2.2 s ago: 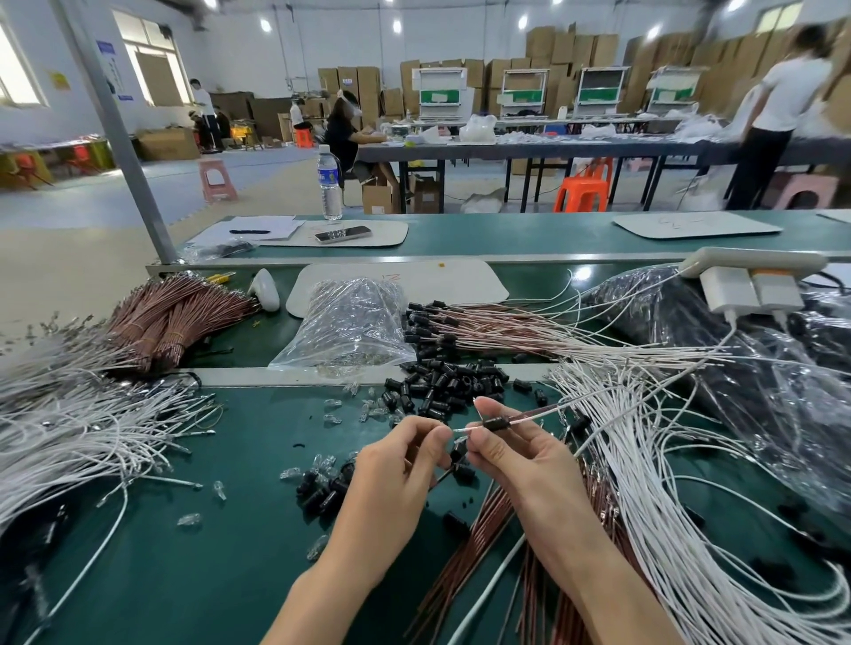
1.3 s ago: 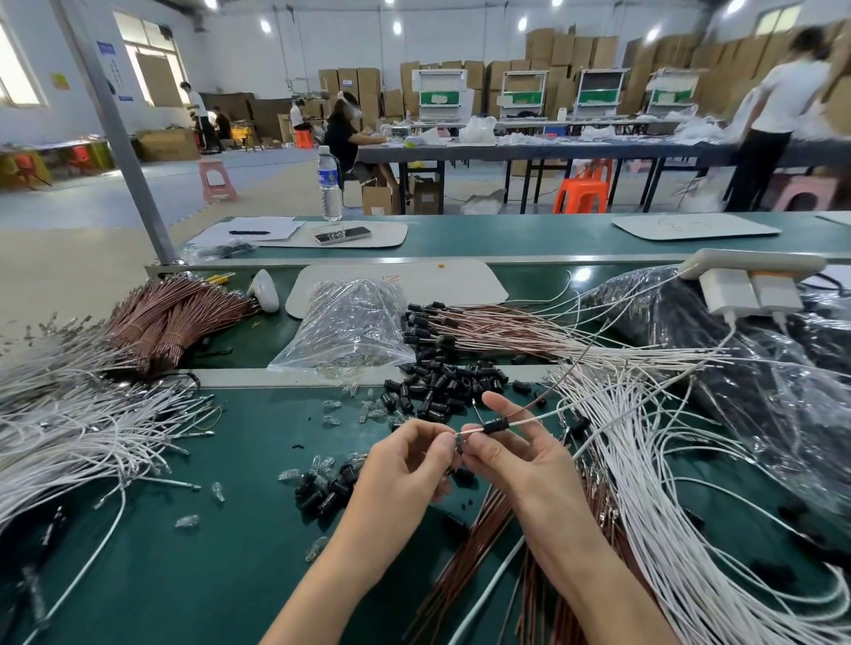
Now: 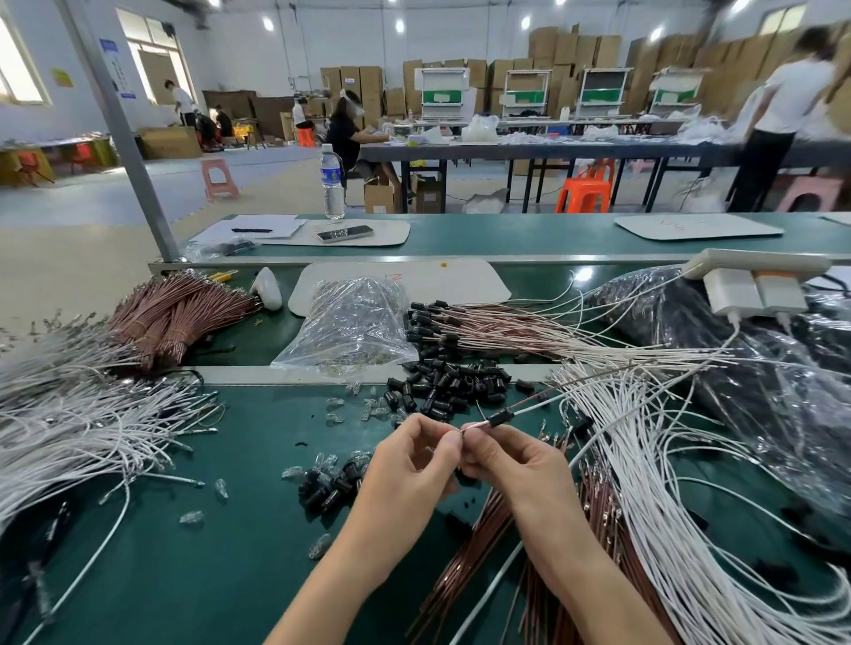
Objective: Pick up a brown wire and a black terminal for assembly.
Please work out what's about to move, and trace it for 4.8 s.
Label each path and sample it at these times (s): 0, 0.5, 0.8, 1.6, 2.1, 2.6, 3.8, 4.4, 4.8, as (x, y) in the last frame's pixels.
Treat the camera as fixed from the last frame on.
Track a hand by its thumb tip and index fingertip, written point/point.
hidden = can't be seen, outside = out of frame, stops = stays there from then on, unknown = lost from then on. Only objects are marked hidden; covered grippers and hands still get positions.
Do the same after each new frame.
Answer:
black terminal with white and brown wires: (501, 418) (507, 419) (507, 420) (521, 413) (512, 417) (510, 417) (512, 418) (510, 421) (489, 416)
left hand: (458, 436)/(461, 446) (458, 440)/(465, 446) (458, 440)/(467, 444) (403, 411)/(398, 409) (462, 443)/(458, 440) (465, 449)/(461, 444) (464, 451)/(463, 443) (462, 449)/(464, 424) (458, 442)/(455, 428)
right hand: (469, 430)/(457, 431) (471, 429)/(461, 433) (469, 431)/(457, 428) (488, 426)/(474, 421) (476, 424)/(462, 427) (476, 423)/(456, 432) (479, 429)/(461, 430) (473, 428)/(457, 427) (500, 414)/(479, 395)

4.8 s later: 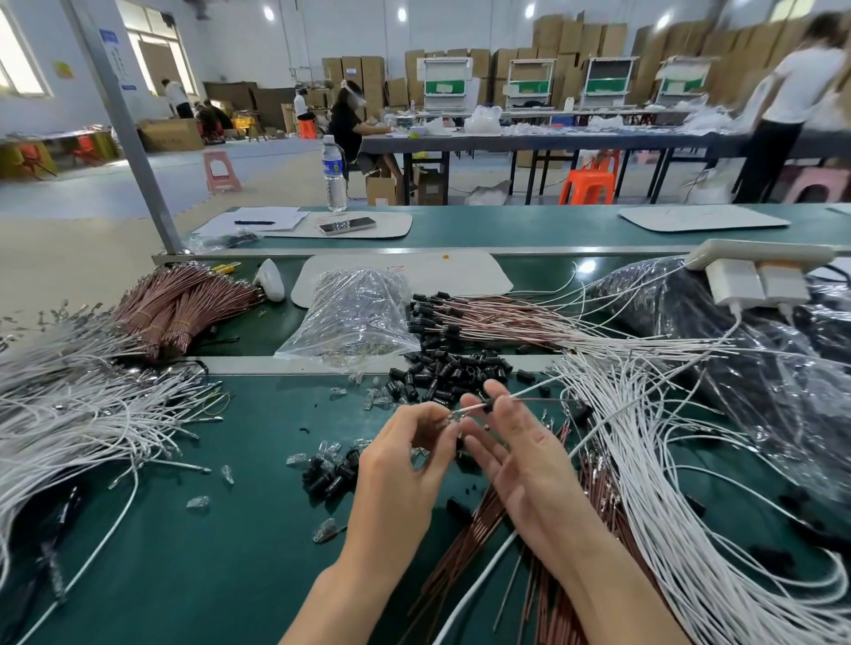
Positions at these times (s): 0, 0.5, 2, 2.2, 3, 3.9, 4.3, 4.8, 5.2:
black terminal with white and brown wires: (489, 404) (480, 416) (464, 437) (464, 431) (448, 430) (455, 433) (456, 437) (428, 419) (367, 378)
left hand: (458, 430)/(455, 416) (466, 439)/(463, 424) (448, 453)/(454, 436) (443, 443)/(451, 423) (451, 431)/(451, 424) (445, 424)/(423, 462) (441, 427)/(425, 466) (410, 406)/(414, 440) (318, 376)/(335, 381)
right hand: (500, 402)/(479, 384) (489, 409)/(473, 398) (469, 436)/(452, 421) (475, 425)/(457, 415) (468, 424)/(457, 421) (467, 430)/(456, 432) (456, 435)/(452, 436) (483, 419)/(469, 413) (536, 373)/(522, 362)

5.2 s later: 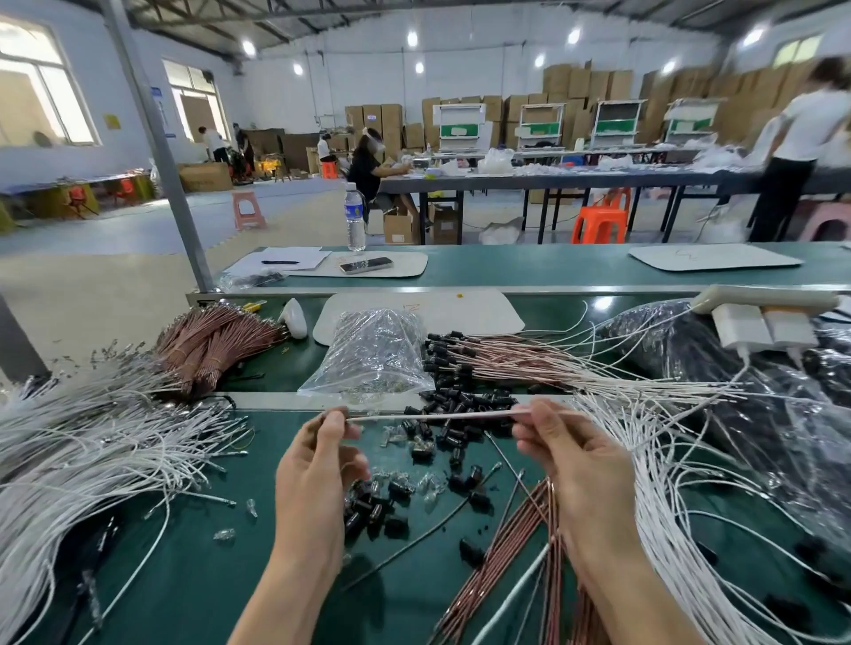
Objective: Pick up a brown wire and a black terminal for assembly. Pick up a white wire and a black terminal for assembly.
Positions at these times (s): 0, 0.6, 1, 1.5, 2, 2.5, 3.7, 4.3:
brown wire: hidden hidden hidden (551, 484) (351, 424) (417, 429) (429, 436) (423, 438)
black terminal: hidden hidden hidden hidden (476, 492) (533, 435) (535, 435) (517, 431)
left hand: (341, 415)/(356, 420) (495, 413)/(485, 431) (569, 535)/(539, 544) (543, 485)/(534, 518) (315, 417)/(337, 426) (374, 431)/(384, 430) (387, 439)/(396, 438) (380, 432)/(397, 440)
right hand: (542, 416)/(529, 405) (594, 377)/(582, 379) (587, 388)/(576, 375) (589, 407)/(583, 385) (467, 478)/(474, 466) (540, 437)/(527, 421) (543, 438)/(534, 427) (521, 440)/(520, 421)

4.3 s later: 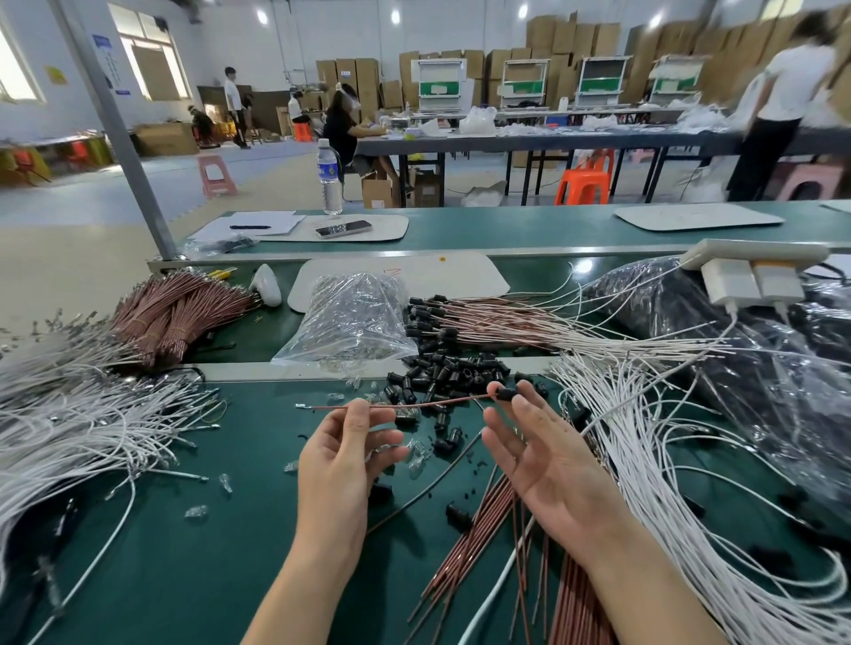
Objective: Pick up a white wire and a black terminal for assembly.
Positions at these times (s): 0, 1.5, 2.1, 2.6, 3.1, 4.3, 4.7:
brown wire: (406, 406) (505, 413) (709, 418) (756, 440) (844, 417) (601, 383) (574, 379)
black terminal: (505, 395) (496, 415) hidden hidden hidden (535, 390) (510, 399)
white wire: hidden hidden hidden hidden (674, 410) (368, 458) (363, 453)
left hand: (359, 400)/(378, 408) (425, 421)/(431, 422) (569, 444)/(569, 464) (633, 452)/(612, 461) (677, 395)/(672, 414) (432, 488)/(431, 481) (409, 456)/(416, 446)
right hand: (509, 404)/(508, 384) (499, 411)/(479, 381) (691, 399)/(679, 376) (731, 422)/(731, 398) (821, 392)/(817, 367) (545, 397)/(543, 369) (514, 401)/(501, 381)

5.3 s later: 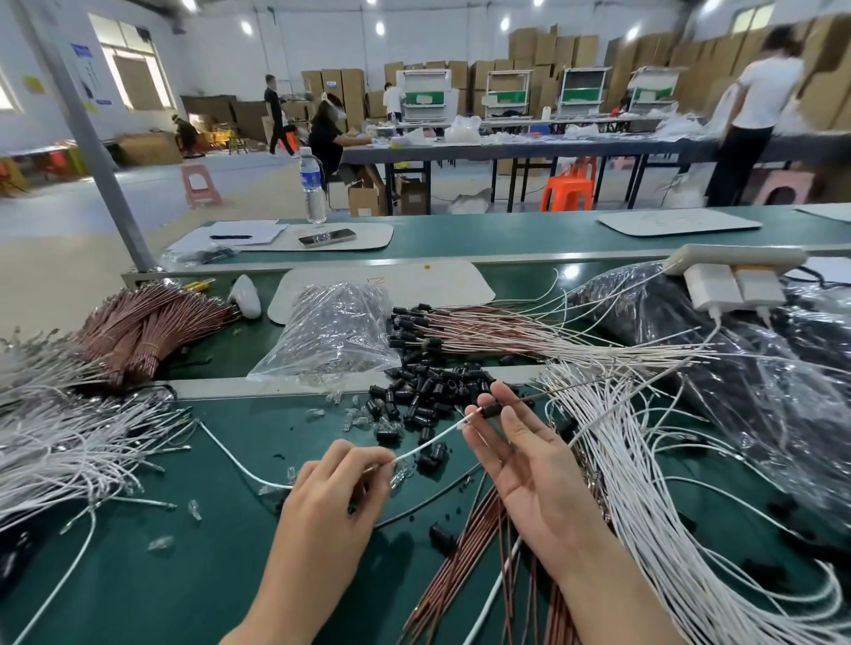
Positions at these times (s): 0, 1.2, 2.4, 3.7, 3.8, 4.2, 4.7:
brown wire: (552, 391) (533, 405) (524, 428) (491, 442) (492, 442) (471, 415) (474, 439)
black terminal: (491, 410) (473, 419) (462, 428) (420, 459) (421, 459) (422, 452) (404, 454)
white wire: (339, 477) (333, 469) (332, 469) (277, 539) (278, 540) (284, 542) (266, 554)
left hand: (389, 477)/(396, 469) (379, 467)/(384, 456) (379, 464)/(378, 465) (392, 475)/(396, 475) (393, 476)/(398, 478) (410, 488)/(414, 475) (397, 471)/(399, 452)
right hand: (499, 416)/(483, 391) (481, 417)/(466, 404) (467, 426)/(453, 418) (418, 460)/(413, 440) (420, 458)/(413, 440) (429, 449)/(411, 419) (419, 454)/(410, 436)

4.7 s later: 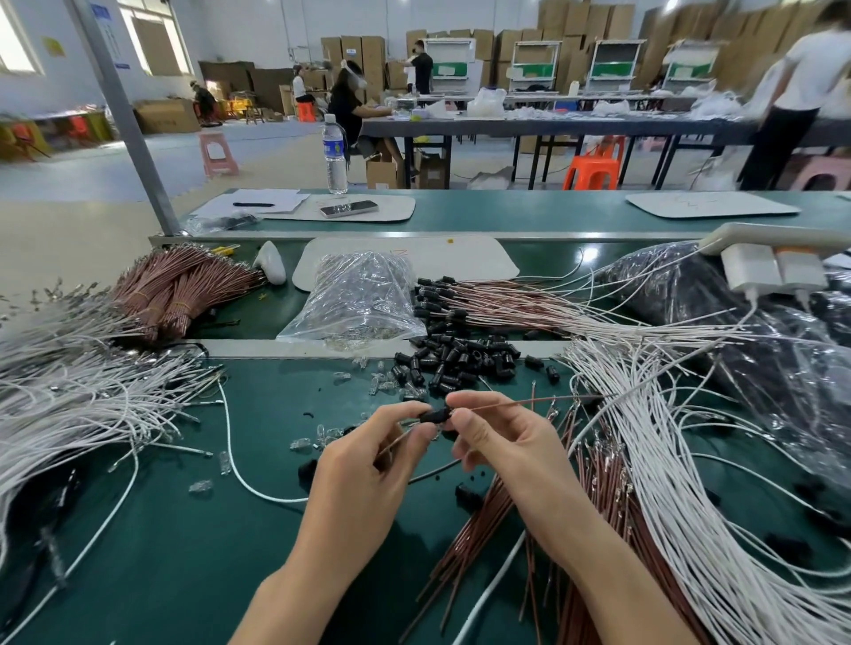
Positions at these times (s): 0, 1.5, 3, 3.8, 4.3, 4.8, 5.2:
brown wire: (505, 404) (504, 416) (513, 399) (501, 400) (470, 372) (425, 364) (468, 388)
black terminal: (435, 416) (439, 442) (448, 417) (435, 428) (374, 389) (323, 383) (413, 414)
white wire: (303, 500) (286, 505) (299, 493) (297, 487) (483, 365) (474, 358) (504, 366)
left hand: (428, 431)/(429, 415) (430, 443)/(434, 427) (425, 439)/(415, 439) (431, 438)/(427, 430) (367, 401)/(362, 394) (311, 393)/(315, 392) (400, 423)/(411, 417)
right hand: (451, 416)/(441, 399) (451, 436)/(446, 439) (451, 419)/(436, 397) (449, 414)/(436, 412) (592, 361)/(571, 369) (692, 365)/(671, 366) (434, 419)/(418, 399)

